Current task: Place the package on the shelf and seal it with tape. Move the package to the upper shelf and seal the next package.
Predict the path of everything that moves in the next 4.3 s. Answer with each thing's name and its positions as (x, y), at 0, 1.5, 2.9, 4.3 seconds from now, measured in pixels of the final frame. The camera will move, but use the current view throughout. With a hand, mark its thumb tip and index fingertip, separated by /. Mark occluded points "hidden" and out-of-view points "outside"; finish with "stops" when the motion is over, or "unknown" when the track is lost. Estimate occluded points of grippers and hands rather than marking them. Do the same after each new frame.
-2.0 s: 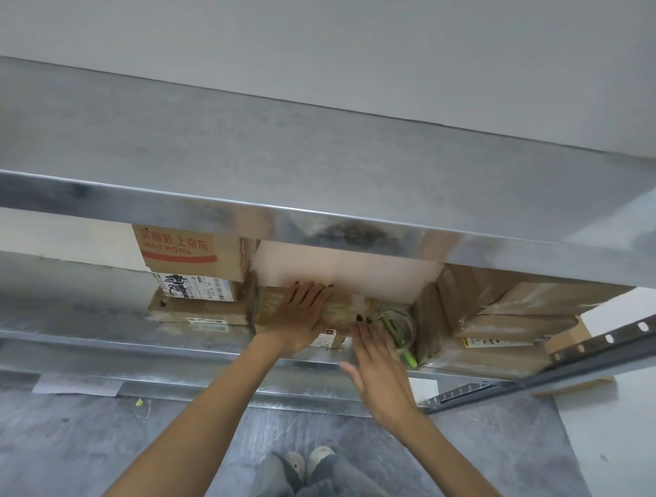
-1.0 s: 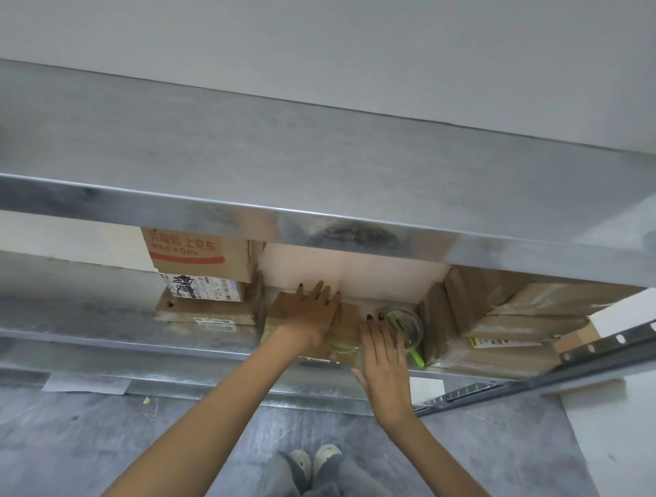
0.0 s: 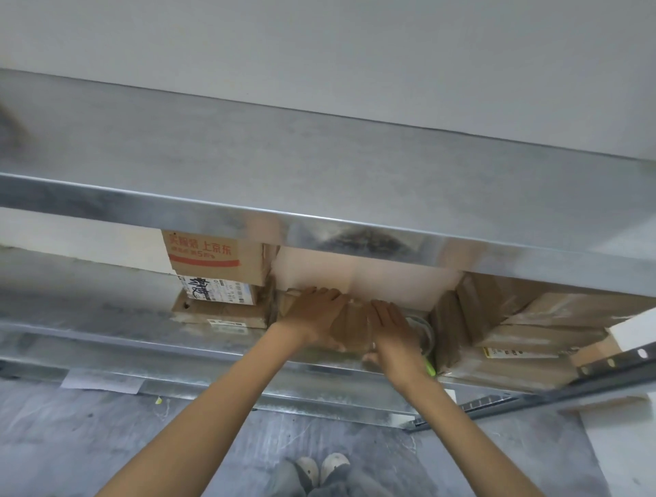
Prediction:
long taped cardboard box: (336, 323) (332, 326) (366, 301) (221, 83)
left hand: (347, 345)/(352, 292) (341, 339)/(342, 295) (302, 305)/(301, 264) (68, 4)/outside
right hand: (367, 380)/(367, 319) (343, 337)/(365, 295) (428, 322)/(430, 301) (335, 109)/(332, 58)

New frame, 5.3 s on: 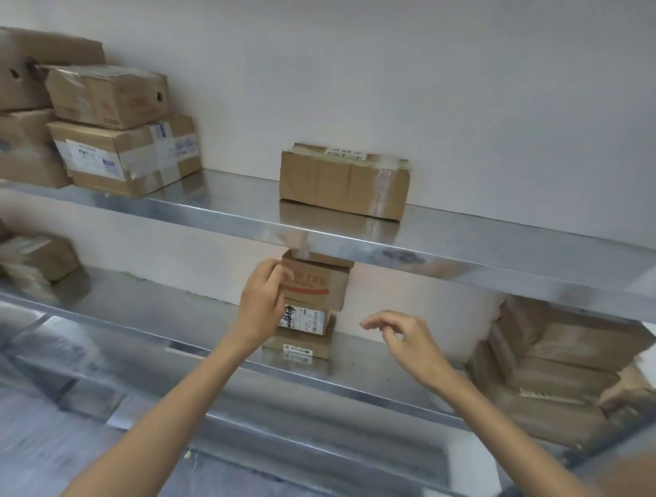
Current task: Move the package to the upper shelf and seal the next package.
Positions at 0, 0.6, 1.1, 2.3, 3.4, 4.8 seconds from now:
small cardboard box with white label: hidden hidden hidden (389, 337) (393, 350) (395, 355)
left hand: (273, 284)/(287, 276) (291, 259)/(299, 260) (320, 273)/(328, 268) (364, 350)/(368, 320) (368, 347)/(366, 339) (354, 356)/(367, 354)
right hand: (388, 330)/(363, 327) (343, 253)/(341, 257) (387, 269)/(388, 266) (418, 336)/(419, 351) (422, 358)/(417, 357) (424, 365)/(419, 381)

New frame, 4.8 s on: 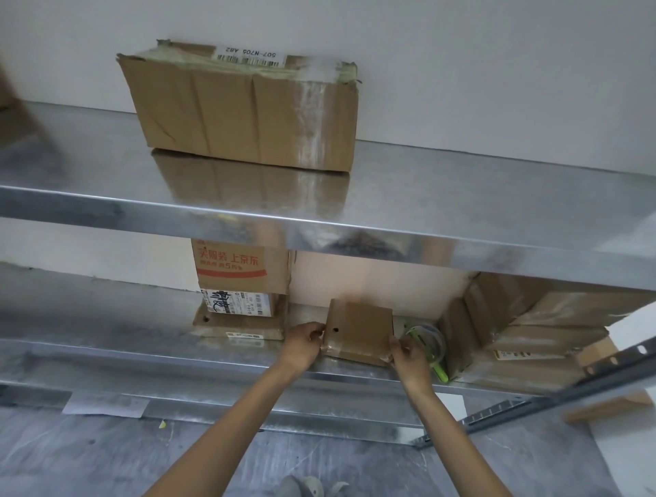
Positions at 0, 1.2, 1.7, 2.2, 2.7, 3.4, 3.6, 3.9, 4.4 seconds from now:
roll of clear tape: (424, 343) (409, 302) (376, 311) (358, 340) (345, 372) (335, 381) (335, 380) (337, 381) (353, 386)
left hand: (312, 335)/(327, 329) (370, 312)/(367, 285) (365, 286)/(366, 284) (346, 279)/(354, 282) (347, 289)/(348, 291) (341, 301)/(343, 303) stops
right hand: (393, 336)/(388, 353) (400, 310)/(401, 312) (375, 307)/(373, 306) (351, 315)/(338, 345) (341, 343)/(328, 377) (333, 350)/(319, 380) (332, 348)/(319, 379) (333, 351)/(322, 380) (343, 353)/(337, 376)

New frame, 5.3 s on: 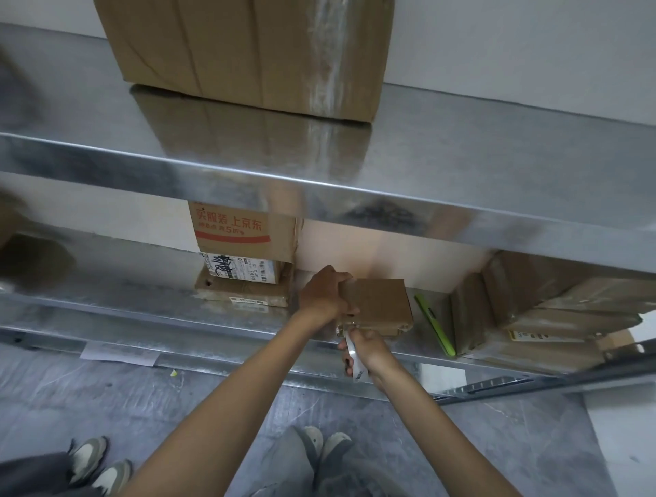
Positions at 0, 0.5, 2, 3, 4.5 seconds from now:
roll of clear tape: (355, 355) (355, 354) (356, 361) (363, 354) (362, 369)
left hand: (360, 308)/(352, 277) (361, 290)/(349, 281) (363, 282)/(358, 271) (366, 286)/(368, 280) (372, 288)/(360, 297)
right hand: (349, 326)/(342, 348) (349, 324)/(343, 348) (354, 332)/(343, 366) (358, 321)/(350, 350) (366, 341)/(351, 374)

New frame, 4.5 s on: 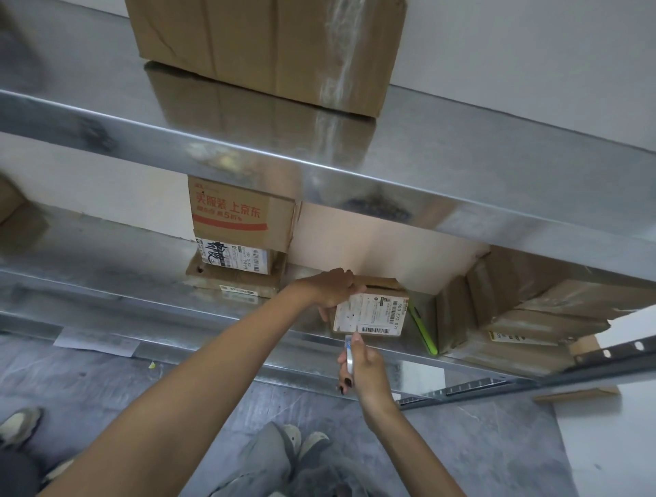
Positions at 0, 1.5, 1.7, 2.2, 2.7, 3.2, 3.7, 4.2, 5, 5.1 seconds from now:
small cardboard box with white label: (370, 306) (370, 310) (371, 308) (370, 292) (367, 289) (368, 298) (365, 297) (363, 292) stops
roll of clear tape: (350, 360) (336, 358) (337, 353) (343, 334) (344, 333) (353, 324) (349, 356) (346, 347) (340, 339) (340, 339)
left hand: (362, 283)/(351, 292) (358, 283)/(357, 269) (356, 287)/(355, 272) (351, 285)/(345, 256) (356, 307)/(344, 263) (359, 292)/(342, 281) (359, 281)/(329, 285) (348, 272)/(330, 279) (357, 283)/(347, 270) (359, 283)/(350, 268)
right hand: (354, 333)/(339, 364) (330, 317)/(322, 339) (336, 314)/(329, 339) (342, 297)/(336, 324) (339, 314)/(332, 324) (353, 305)/(336, 322) (351, 331)/(339, 363) (343, 309)/(335, 338) (350, 319)/(338, 347) (348, 317)/(338, 346)

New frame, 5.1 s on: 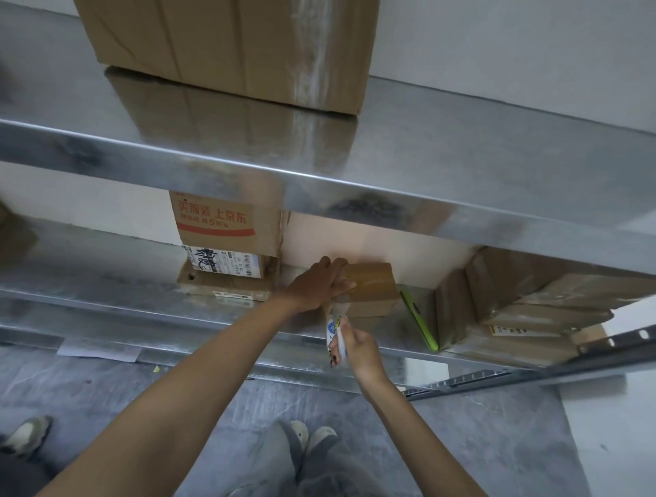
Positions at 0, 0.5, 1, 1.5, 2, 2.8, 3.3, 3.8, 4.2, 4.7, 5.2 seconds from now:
green utility knife: (419, 320) (419, 320) (419, 320) (419, 320) (419, 320) hidden hidden (432, 318) (413, 280) (377, 279) (368, 278)
left hand: (354, 282)/(345, 267) (321, 298)/(310, 296) (345, 312)/(339, 313) (342, 314)/(343, 319) (345, 305)/(346, 303) (342, 296)/(346, 307) stops
right hand: (344, 318)/(335, 349) (347, 319)/(333, 345) (348, 314)/(334, 331) (363, 307)/(356, 283) (363, 296)/(357, 273) (406, 279)/(405, 269) (406, 306)/(413, 302) (427, 268)/(418, 294) (400, 255)/(388, 252) (371, 266)/(367, 287) (359, 267)/(356, 295)

